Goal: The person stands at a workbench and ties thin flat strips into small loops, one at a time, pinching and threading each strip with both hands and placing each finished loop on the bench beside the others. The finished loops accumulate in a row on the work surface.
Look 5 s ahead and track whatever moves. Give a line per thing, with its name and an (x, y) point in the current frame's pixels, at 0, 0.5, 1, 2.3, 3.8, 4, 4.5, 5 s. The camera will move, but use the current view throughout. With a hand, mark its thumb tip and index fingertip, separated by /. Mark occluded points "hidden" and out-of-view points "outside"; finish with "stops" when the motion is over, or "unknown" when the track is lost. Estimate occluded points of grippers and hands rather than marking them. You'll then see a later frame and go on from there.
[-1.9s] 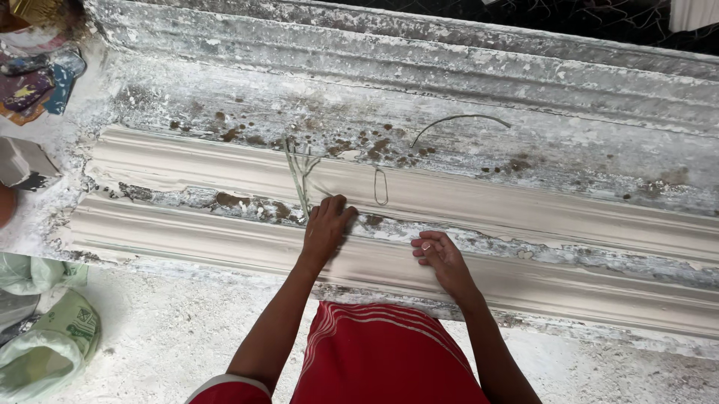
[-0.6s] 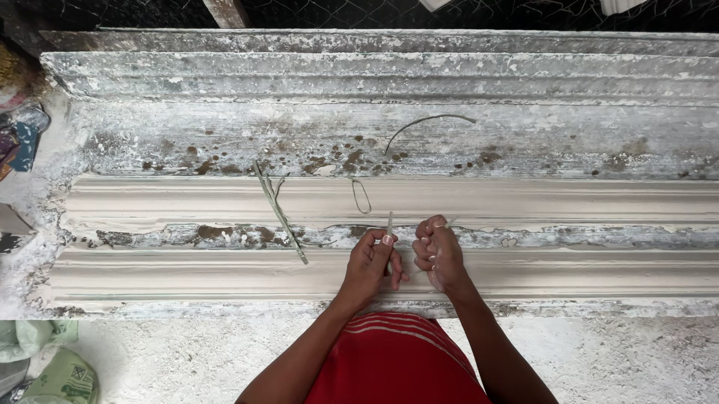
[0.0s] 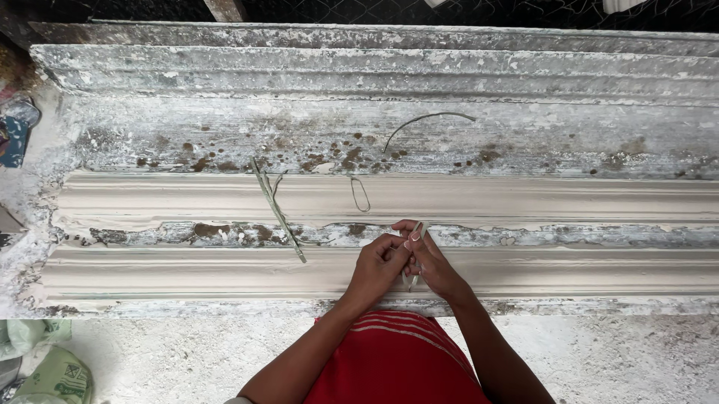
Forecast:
thin pale green strip: (415, 254) (415, 258) (418, 263) (405, 216) (405, 231) (405, 234) (399, 227) (392, 224)
left hand: (409, 245)/(413, 250) (391, 239)/(391, 227) (398, 257)/(406, 251) (390, 267)/(397, 251) (401, 223)/(402, 226) (399, 230)/(408, 226) (394, 237)/(400, 231) (388, 228)/(394, 229)
right hand: (416, 231)/(394, 229) (419, 232)/(399, 236) (414, 270)/(420, 282) (401, 240)/(394, 240) (409, 233)/(417, 228) (412, 231)/(418, 227) (405, 228)/(403, 223) (397, 237)/(396, 223)

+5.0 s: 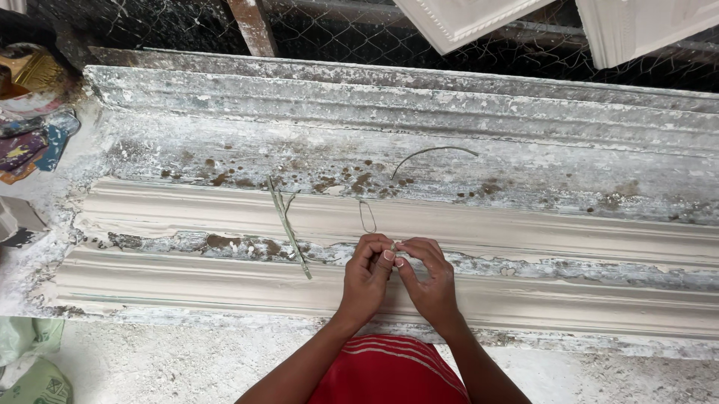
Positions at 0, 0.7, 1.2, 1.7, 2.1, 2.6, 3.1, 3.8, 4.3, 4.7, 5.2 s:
thin pale green strip: (395, 248) (405, 253) (405, 247) (406, 267) (403, 263) (420, 277) (392, 263) (364, 254) (357, 259) (360, 254) (336, 263)
left hand: (391, 251)/(397, 253) (404, 261)/(405, 253) (394, 259)/(395, 254) (395, 269)/(386, 288) (389, 277)/(400, 273) (415, 306)/(428, 304) (374, 271)/(392, 279) (361, 256)/(374, 253) (370, 265)/(368, 269) (349, 260)/(362, 261) (349, 254)/(346, 256)
right hand: (399, 261)/(399, 247) (413, 257)/(410, 252) (413, 259)/(418, 237) (426, 266)/(426, 278) (418, 272)/(409, 268) (435, 257)/(432, 261) (431, 256)/(434, 262) (418, 270)/(425, 276) (402, 261)/(404, 264) (413, 251)/(416, 256) (373, 278)/(378, 278)

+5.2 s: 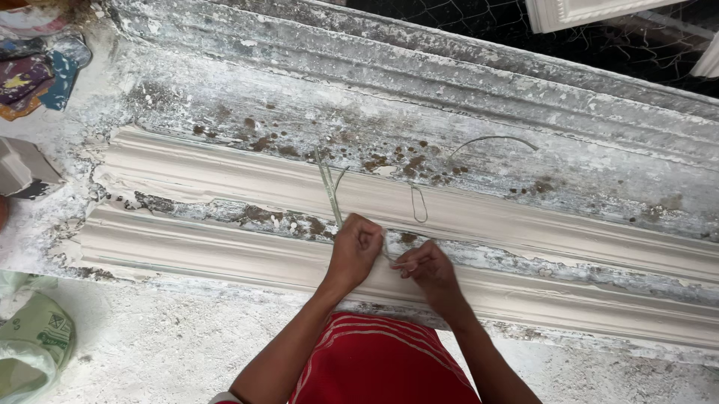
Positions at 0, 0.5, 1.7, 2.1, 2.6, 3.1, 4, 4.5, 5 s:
thin pale green strip: (388, 254) (415, 255) (419, 199) (416, 206) stops
thin pale green strip: (334, 195) (334, 195) (334, 195) (339, 226) (364, 204) (386, 215) (409, 227) (408, 221) (394, 248)
left hand: (382, 234)/(379, 236) (402, 272)/(412, 275) (341, 195)/(337, 192) (349, 173)/(342, 175) (365, 222)/(369, 218) (382, 226)/(386, 216) (406, 226)/(410, 225) (396, 229)/(397, 213) (364, 239)/(374, 232)
right hand: (407, 262)/(411, 262) (428, 237)/(425, 240) (415, 186)/(427, 168) (410, 215)/(408, 205) (388, 211)/(369, 209) (419, 215)/(405, 222) (413, 221)/(399, 212) (409, 218)/(398, 216) (420, 235)/(409, 229)

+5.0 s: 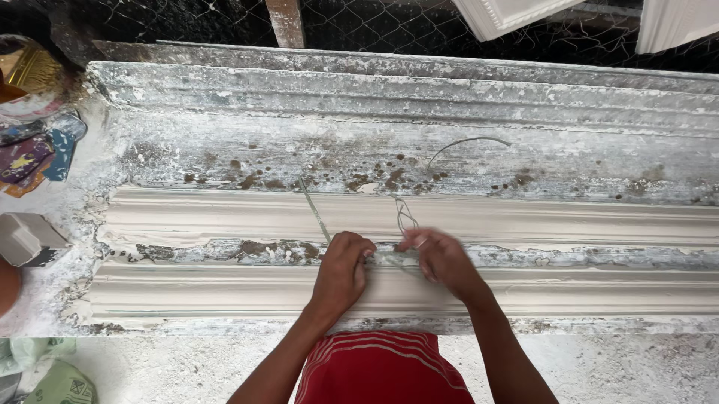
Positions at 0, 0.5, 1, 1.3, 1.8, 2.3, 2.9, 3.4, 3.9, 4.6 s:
thin pale green strip: (389, 259) (413, 221) (387, 232) (382, 250) (437, 285) (438, 280) (439, 278) (456, 278) (450, 257) (451, 253)
left hand: (361, 256)/(369, 248) (384, 250)/(388, 255) (390, 271)/(388, 266) (401, 296)/(403, 292) (439, 317)/(440, 313) (439, 306)/(443, 299) (429, 263)/(437, 265) (451, 280)/(452, 272) (451, 268)/(454, 266) (452, 259)/(452, 258)
right hand: (417, 244)/(405, 240) (388, 245)/(375, 239) (394, 250)/(388, 251) (403, 271)/(398, 272) (433, 300)/(424, 297) (437, 293)/(429, 289) (443, 266)/(445, 261) (456, 278)/(466, 274) (455, 259)/(453, 253) (455, 261)/(455, 253)

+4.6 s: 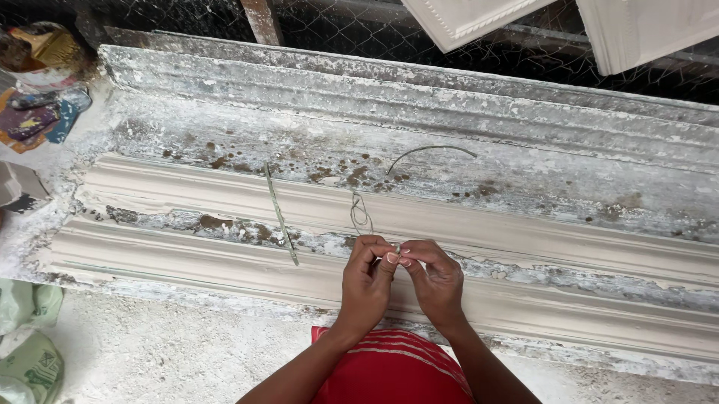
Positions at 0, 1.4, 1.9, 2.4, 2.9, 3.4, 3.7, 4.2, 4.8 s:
thin pale green strip: (399, 251) (409, 256) (410, 262) (389, 246) (373, 252) (400, 262) (377, 261) (379, 272) (347, 251)
left hand: (397, 256)/(399, 257) (398, 261)/(405, 259) (391, 252)/(384, 275) (371, 242)/(381, 243) (366, 239)/(376, 232) (398, 285)/(401, 288) (375, 250)/(370, 251) (367, 287)/(375, 297) (349, 230)/(345, 227)
right hand: (404, 260)/(404, 253) (400, 265)/(396, 244) (432, 265)/(430, 275) (427, 245)/(413, 245) (394, 266)/(394, 270) (418, 248)/(414, 253) (398, 264)/(399, 268) (403, 261)/(400, 268) (373, 267)/(373, 272)

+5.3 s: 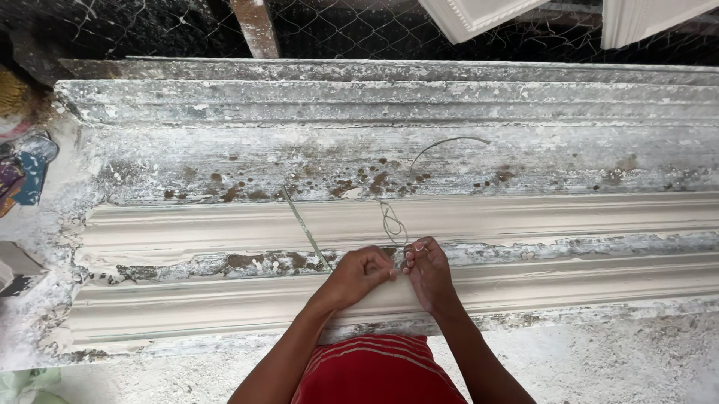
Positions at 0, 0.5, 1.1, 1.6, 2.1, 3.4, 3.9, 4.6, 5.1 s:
thin pale green strip: (399, 260) (401, 260) (380, 222) stops
thin pale green strip: (307, 231) (307, 231) (307, 231) (309, 221) (310, 223) (411, 274) (400, 254) (386, 273) (423, 240)
left hand: (391, 271)/(386, 275) (387, 267)/(384, 265) (359, 230)/(354, 217) (328, 244)/(321, 246) (335, 257)/(326, 253) (385, 267)/(393, 279) (395, 258)/(404, 269) (374, 282)/(386, 270) (383, 262)/(385, 258)
right hand: (411, 245)/(413, 247) (414, 241)/(412, 245) (440, 247)/(432, 238) (405, 257)/(395, 252) (374, 254)/(367, 249) (424, 228)/(414, 239) (407, 243)/(386, 240) (390, 274)/(383, 274) (390, 266)/(375, 251)

